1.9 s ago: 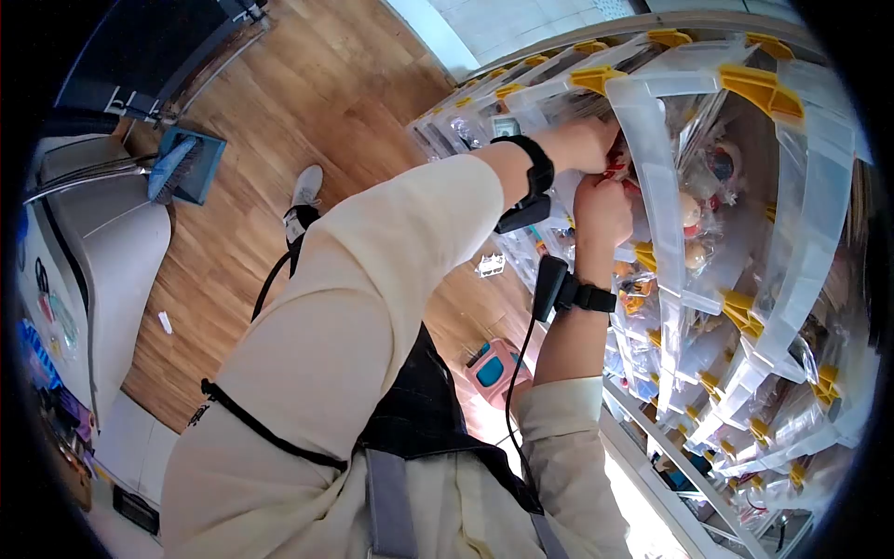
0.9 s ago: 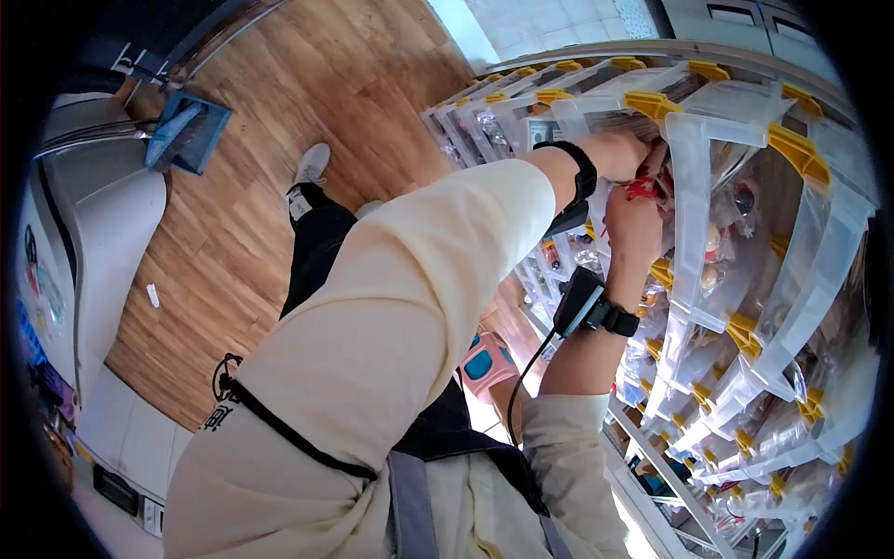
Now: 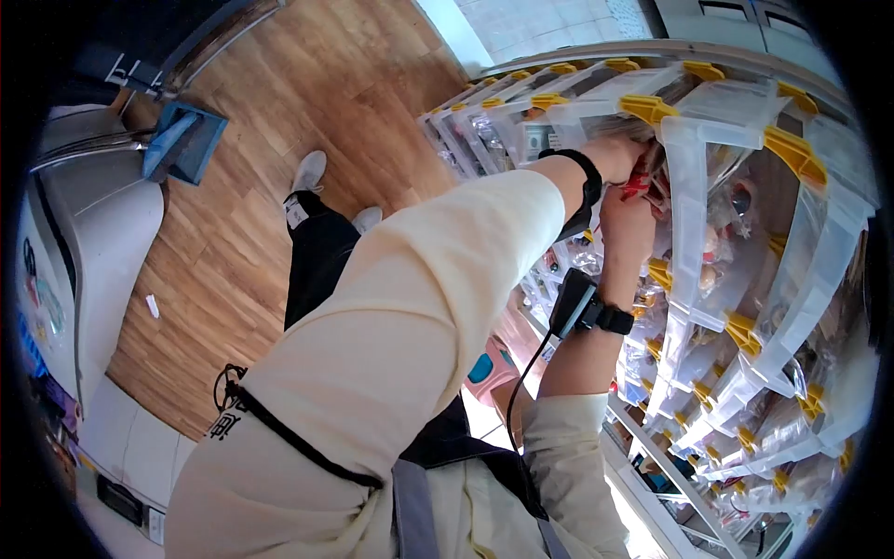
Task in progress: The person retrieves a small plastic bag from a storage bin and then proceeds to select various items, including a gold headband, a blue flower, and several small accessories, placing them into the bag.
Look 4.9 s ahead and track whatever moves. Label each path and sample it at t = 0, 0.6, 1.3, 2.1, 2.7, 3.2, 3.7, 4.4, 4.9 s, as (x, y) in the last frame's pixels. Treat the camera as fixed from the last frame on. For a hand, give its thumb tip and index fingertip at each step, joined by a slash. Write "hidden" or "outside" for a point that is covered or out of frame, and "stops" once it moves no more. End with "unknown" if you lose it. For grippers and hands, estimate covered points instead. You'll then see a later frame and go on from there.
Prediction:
small red packet: (636, 183) (610, 214) (614, 210) (618, 205) (613, 197) hidden hidden hidden hidden
left hand: (632, 167)/(645, 149) (635, 163)/(642, 154) (631, 165)/(643, 154) (631, 166)/(646, 155) (632, 161)/(638, 158) (633, 160)/(626, 155) (647, 153)/(641, 150) (163, 306)/(169, 281) (77, 367)/(76, 355)
right hand: (617, 185)/(622, 203) (621, 176)/(621, 193) (630, 163)/(643, 172) (639, 164)/(623, 179) (630, 169)/(626, 171) (624, 159)/(627, 149) (644, 156)/(637, 149) (618, 125)/(610, 124) (605, 198)/(619, 195)

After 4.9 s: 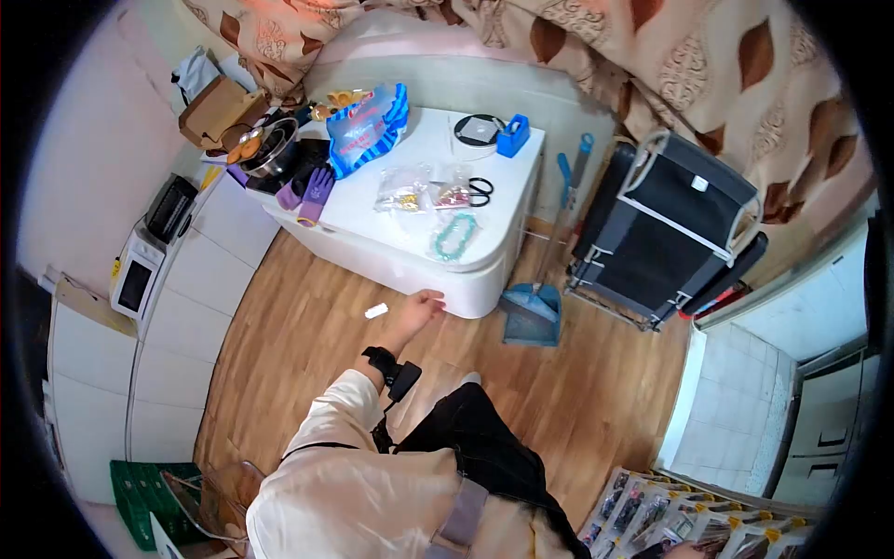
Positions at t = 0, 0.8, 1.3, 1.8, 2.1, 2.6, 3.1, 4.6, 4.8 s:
clear bag of red and gold decorations: (450, 190) (450, 190) (450, 197) (487, 179) (491, 311) (635, 469) (700, 544) hidden hidden
left hand: (435, 292)/(442, 290) (404, 264)/(401, 254) (429, 223)/(430, 224) (472, 176)/(483, 173) (516, 298)/(522, 303) (633, 411)/(632, 416) (580, 343)/(572, 347) (431, 237)/(423, 234) (426, 228)/(406, 218)
right hand: (696, 544)/(701, 545) (545, 264)/(546, 261) (453, 188)/(477, 183) (482, 184)/(530, 169) (516, 310)/(519, 298) (641, 482)/(650, 474) (695, 557)/(701, 555) (618, 476)/(618, 468) (570, 444)/(571, 436)

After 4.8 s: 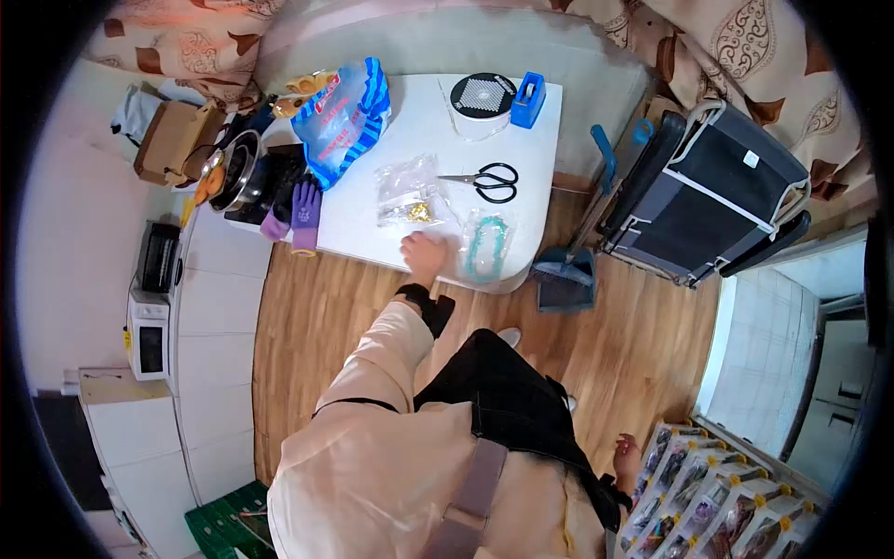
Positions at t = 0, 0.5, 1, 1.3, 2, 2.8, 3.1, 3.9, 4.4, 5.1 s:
left hand: (445, 239)/(419, 230) (429, 236)/(427, 244) (476, 238)/(476, 242) (642, 350)/(640, 354) outside/(671, 557) outside outside outside outside outside
right hand: (622, 443)/(623, 434) (565, 465)/(561, 465) (564, 461)/(564, 459) (520, 496)/(521, 492) (508, 540)/(508, 535) (515, 553)/(514, 548) outside outside outside outside

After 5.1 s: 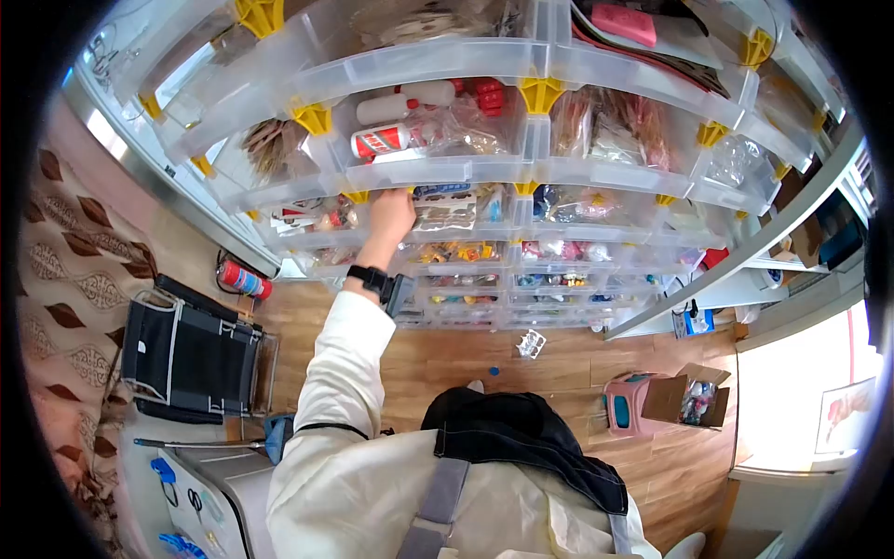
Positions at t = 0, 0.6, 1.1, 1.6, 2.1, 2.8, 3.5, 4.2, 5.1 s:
bagged pink decoration with gold star: (598, 203) (598, 203) (598, 203) (590, 199) (592, 301) (555, 297) (524, 302) (448, 333) (440, 345)
left hand: (410, 194)/(407, 183) (404, 190)/(401, 181) (444, 206)/(439, 193) (451, 213)/(448, 189) (550, 287)/(554, 283) (553, 316)/(556, 312) (520, 299)/(527, 287) (452, 299)/(463, 308) (438, 318)/(450, 321)
right hand: (593, 468)/(590, 470) (591, 447)/(589, 445) (642, 418)/(644, 415) (598, 204)/(598, 192) (611, 312)/(607, 301) (562, 303)/(559, 305) (535, 322)/(533, 324) (598, 197)/(608, 190) (561, 181)/(557, 185)

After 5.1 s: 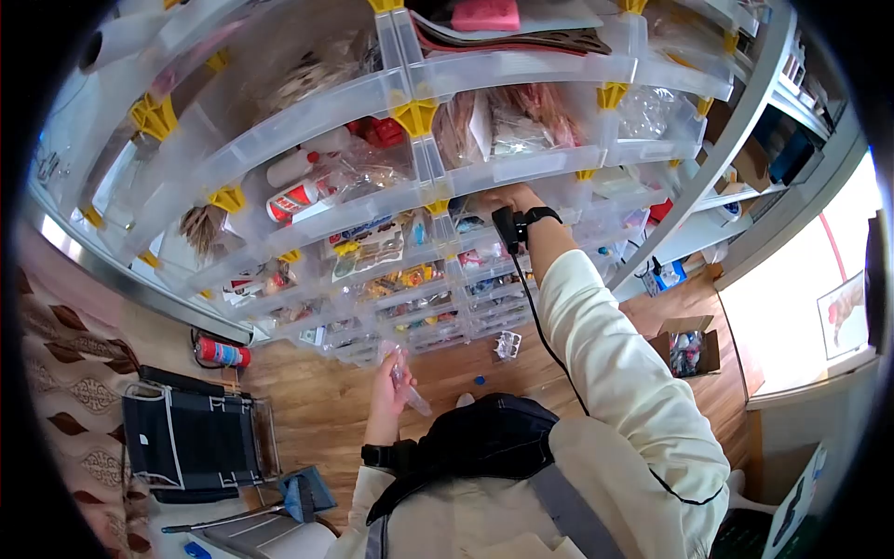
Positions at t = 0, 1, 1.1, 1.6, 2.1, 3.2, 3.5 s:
bagged pink decoration with gold star: (401, 375) (470, 275) (494, 269) (516, 298) (537, 307) (498, 344) (498, 355)
clear bag of gold hoop decorations: hidden (535, 219) (540, 221) (543, 238) (540, 243) (510, 255) (509, 263)
left hand: (391, 350)/(404, 350) (457, 249)/(477, 257) (482, 229)/(508, 237) (494, 242)/(542, 250) (529, 271)/(557, 269) (501, 275)/(513, 269) (504, 288)/(516, 273)
right hand: (482, 185)/(479, 189) (558, 235)/(552, 234) (556, 237)/(549, 236) (576, 279)/(562, 262) (573, 268)/(559, 261) (534, 329)/(552, 271) (542, 320)/(548, 281)

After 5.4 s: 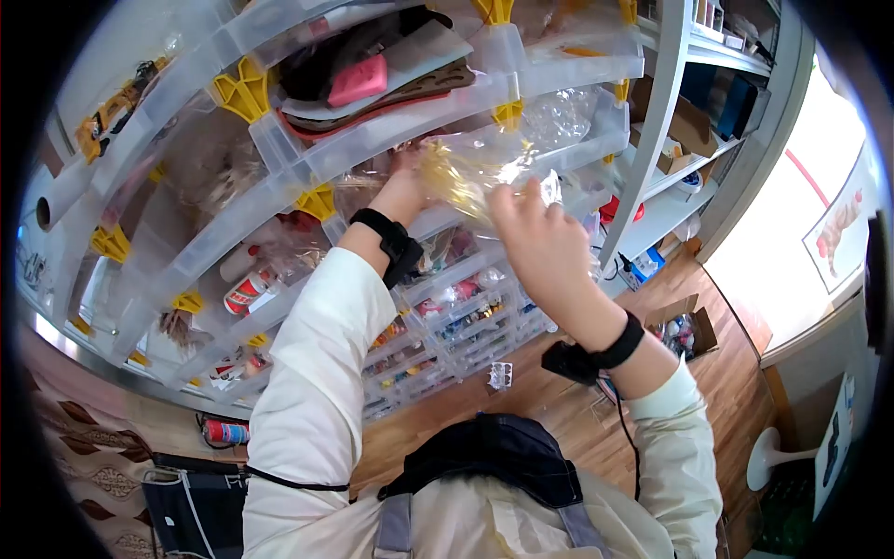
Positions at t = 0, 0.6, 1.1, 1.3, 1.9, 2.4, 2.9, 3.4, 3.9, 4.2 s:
bagged pink decoration with gold star: hidden hidden hidden hidden hidden hidden (330, 255) (393, 314) (380, 326) (359, 347)
clear bag of gold hoop decorations: (472, 170) (446, 157) hidden hidden hidden hidden hidden hidden hidden hidden
bagged white snowflake topper: hidden hidden hidden hidden hidden hidden (390, 287) (429, 284) (413, 205) (386, 178)
left hand: (452, 176)/(457, 155) (444, 191)/(434, 167) (444, 190)/(427, 162) (444, 190)/(425, 169) (439, 190)/(443, 179) (448, 179)/(461, 167) (331, 240)/(328, 211) (370, 294)/(396, 273) (362, 303)/(387, 289) (340, 325)/(361, 310)
right hand: (524, 217)/(517, 191) (471, 180)/(467, 158) (420, 158)/(422, 147) (419, 153)/(420, 143) (413, 153)/(416, 124) (471, 156)/(476, 122) (417, 349)/(409, 251) (455, 308)/(441, 304) (463, 235)/(445, 211) (398, 206)/(400, 201)

